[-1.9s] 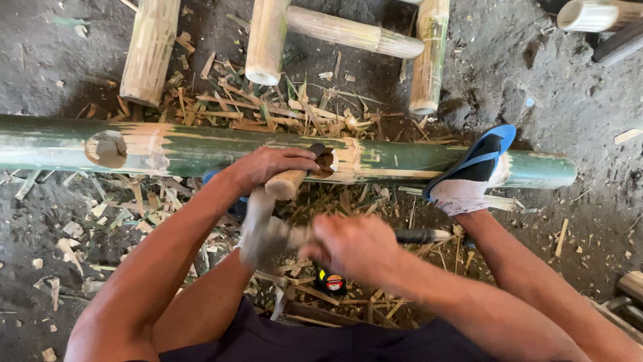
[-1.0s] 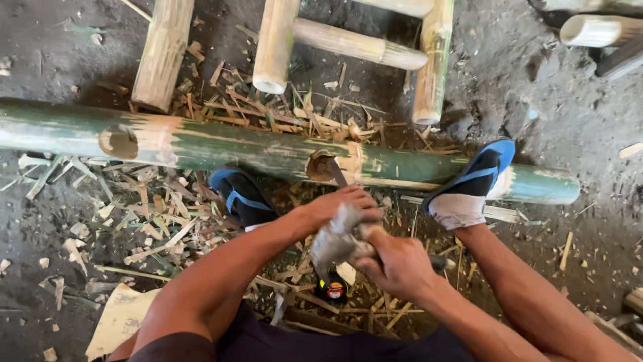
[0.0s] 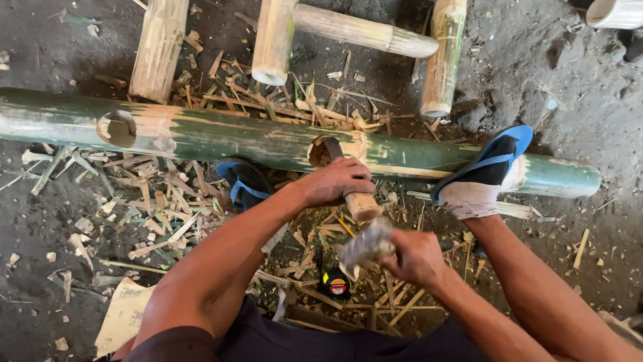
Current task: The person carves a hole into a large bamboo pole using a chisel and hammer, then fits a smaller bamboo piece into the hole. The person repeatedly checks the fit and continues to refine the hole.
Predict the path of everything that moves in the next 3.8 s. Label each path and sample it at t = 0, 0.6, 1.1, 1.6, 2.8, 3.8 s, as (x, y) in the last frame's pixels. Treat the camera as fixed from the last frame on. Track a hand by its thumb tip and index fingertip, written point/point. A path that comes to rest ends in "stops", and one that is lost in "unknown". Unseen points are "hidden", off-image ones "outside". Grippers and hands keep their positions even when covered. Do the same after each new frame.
claw hammer: (394, 251) (386, 261) (359, 237) (355, 237) (347, 234) (384, 224)
wooden-handled chisel: (349, 181) (339, 165) (317, 156) (320, 182) (317, 166) (321, 175)
left hand: (358, 192)/(371, 194) (338, 180)/(352, 170) (315, 184)/(331, 158) (311, 197)/(323, 190) (316, 181)/(330, 159) (315, 184)/(334, 184)
right hand: (376, 253)/(378, 236) (363, 263)/(373, 248) (343, 250)/(354, 236) (341, 243)/(355, 233) (327, 233)/(350, 221) (369, 225)/(381, 217)

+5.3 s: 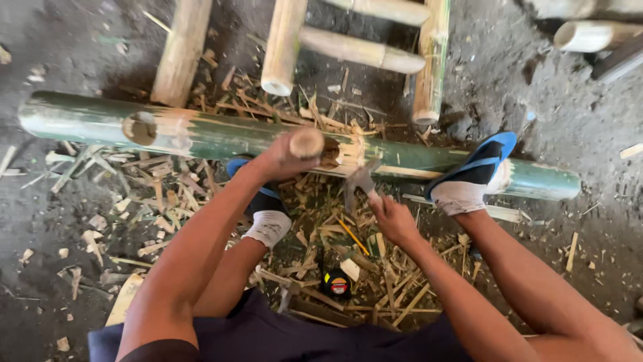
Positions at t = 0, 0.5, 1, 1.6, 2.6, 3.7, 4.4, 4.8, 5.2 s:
ladder-shaped bamboo frame: (360, 28) (360, 28) (360, 28) (369, 1) (449, 75) (464, 151) (470, 189) (456, 193) (480, 190)
claw hammer: (380, 206) (379, 251) (365, 245) (365, 245) (365, 245) (365, 245) (367, 240) (370, 243) (424, 195)
wooden-handled chisel: (304, 151) (339, 216) (358, 219) stops
left hand: (317, 165)/(322, 140) (344, 230)/(353, 234) (361, 191)/(366, 182) (291, 73)/(253, 41) (313, 144)/(275, 89) (353, 117)/(286, 35) (344, 137)/(287, 60) (344, 132)/(281, 48) (348, 128)/(302, 42)
right hand: (372, 207)/(379, 209) (372, 246)/(377, 245) (369, 159)/(370, 158) (347, 112)/(350, 114) (402, 128)/(393, 97) (401, 150)/(390, 144) (344, 253)/(344, 231) (348, 254)/(346, 242) (400, 205)/(426, 180)

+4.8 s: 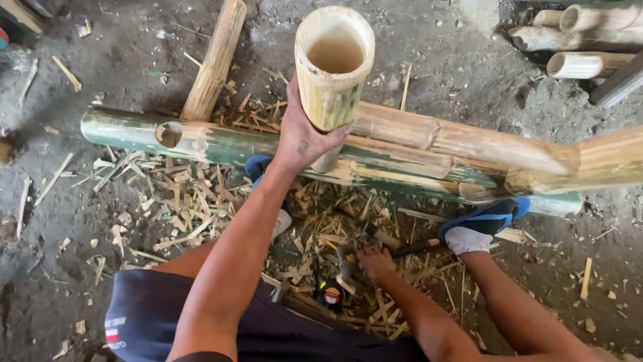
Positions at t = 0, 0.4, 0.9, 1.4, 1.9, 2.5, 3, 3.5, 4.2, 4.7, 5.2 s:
ladder-shaped bamboo frame: (427, 149) (442, 140) (450, 139) (441, 149) (427, 139) (430, 138) (424, 140) (423, 141) (417, 137) (425, 143) (420, 134)
claw hammer: (384, 256) (416, 174) (402, 62) (458, 236) (432, 219) (475, 227) (482, 234) outside outside outside (562, 224)
left hand: (349, 124)/(302, 62) (351, 120)/(317, 57) (342, 133)/(307, 80) (510, 175)/(550, 135) (508, 145)/(534, 120) (503, 158)/(537, 123) (503, 140)/(519, 127) (510, 147)/(522, 133) (505, 141)/(519, 128) (509, 143)/(542, 123) (470, 140)/(520, 123)
right hand: (363, 266)/(361, 254) (395, 182)/(413, 156) (414, 96)/(432, 84) (456, 224)/(454, 230) (441, 209)/(442, 213) (492, 203)/(488, 201) (498, 207)/(494, 211) outside outside outside (575, 226)/(579, 212)

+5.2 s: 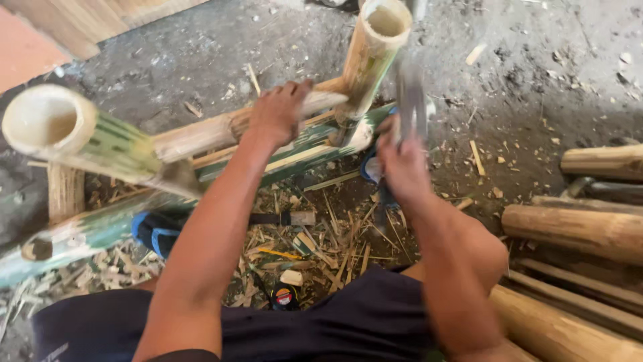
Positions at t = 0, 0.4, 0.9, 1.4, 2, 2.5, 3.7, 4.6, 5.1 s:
ladder-shaped bamboo frame: (256, 131) (283, 136) (283, 136) (283, 136) (237, 132) (254, 133) (251, 131) (216, 127) (255, 154)
claw hammer: (400, 141) (335, 205) (336, 196) (340, 220) (324, 224) stops
left hand: (286, 116)/(312, 84) (290, 135)/(285, 125) (231, 172)/(232, 160) (200, 194)/(200, 198) (114, 184)/(74, 143) outside (142, 154)/(147, 145) (235, 146)/(230, 130) (256, 151)/(243, 119)
right hand: (385, 139)/(384, 127) (345, 173)/(336, 179) (347, 159)/(340, 169) (358, 178)/(366, 188) (327, 126)/(319, 142) (127, 72)/(107, 57) (377, 66)/(392, 51) (287, 39)/outside (338, 155)/(378, 113)

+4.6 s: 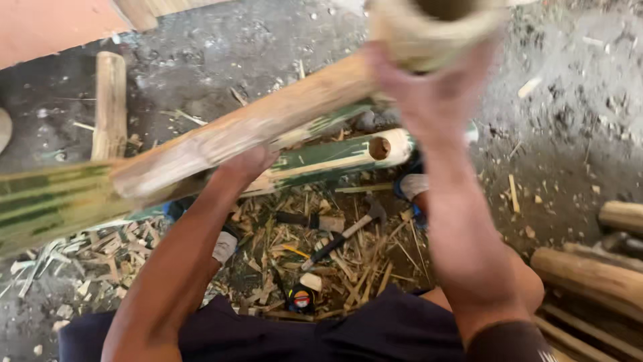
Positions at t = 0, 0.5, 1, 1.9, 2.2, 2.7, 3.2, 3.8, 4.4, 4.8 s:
long green bamboo pole with holes: (236, 181) (236, 181) (236, 181) (236, 181) (236, 181) (239, 210) (232, 205) (222, 218) (222, 221) (230, 215)
ladder-shaped bamboo frame: (261, 126) (293, 156) (310, 146) (303, 126) (291, 115) (285, 82) stops
left hand: (277, 147)/(274, 130) (295, 154)/(289, 121) (249, 183)/(255, 141) (235, 191)/(206, 188) (222, 185)/(207, 181) (267, 213)/(264, 196) (275, 203)/(261, 178) (261, 225)/(260, 193) (261, 223)/(260, 191) (214, 209)/(199, 216)
right hand: (375, 62)/(465, 3) (392, 183)/(447, 147) (397, 186)/(438, 151) (384, 168)/(396, 168) (372, 149)/(392, 136) (298, 227)/(298, 230) (278, 221)/(274, 232) (286, 210)/(283, 223) (290, 201)/(283, 223) (309, 186)/(302, 200)

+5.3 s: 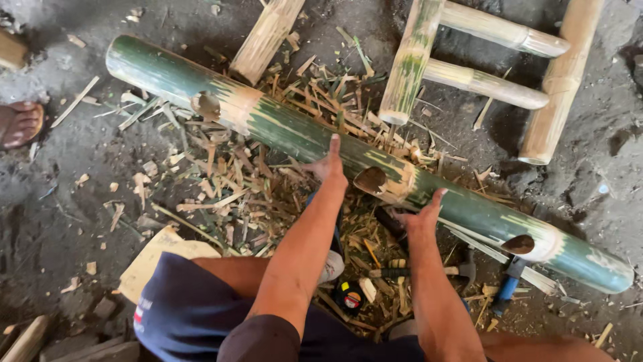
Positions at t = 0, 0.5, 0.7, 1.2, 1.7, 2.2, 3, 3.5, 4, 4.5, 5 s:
long green bamboo pole with holes: (347, 161) (351, 153) (365, 160) (581, 344) hidden hidden hidden hidden outside hidden hidden
left hand: (337, 136)/(305, 168) (335, 135)/(301, 168) (337, 140)/(301, 165) (322, 148)/(340, 114) (287, 172)/(314, 100) (286, 167)/(317, 123) (276, 169)/(306, 132) (303, 156)/(328, 116) (350, 147)/(340, 126) (388, 187)/(404, 124) (484, 205)/(427, 101)
right hand: (443, 189)/(421, 193) (436, 197)/(422, 189) (439, 205)/(426, 189) (537, 236)/(549, 208) (509, 284)/(520, 276) (504, 268)/(529, 257) (518, 279)/(547, 282) (542, 279)/(565, 268) (554, 259)/(508, 189) (569, 292)/(535, 206) (495, 189)/(476, 179)

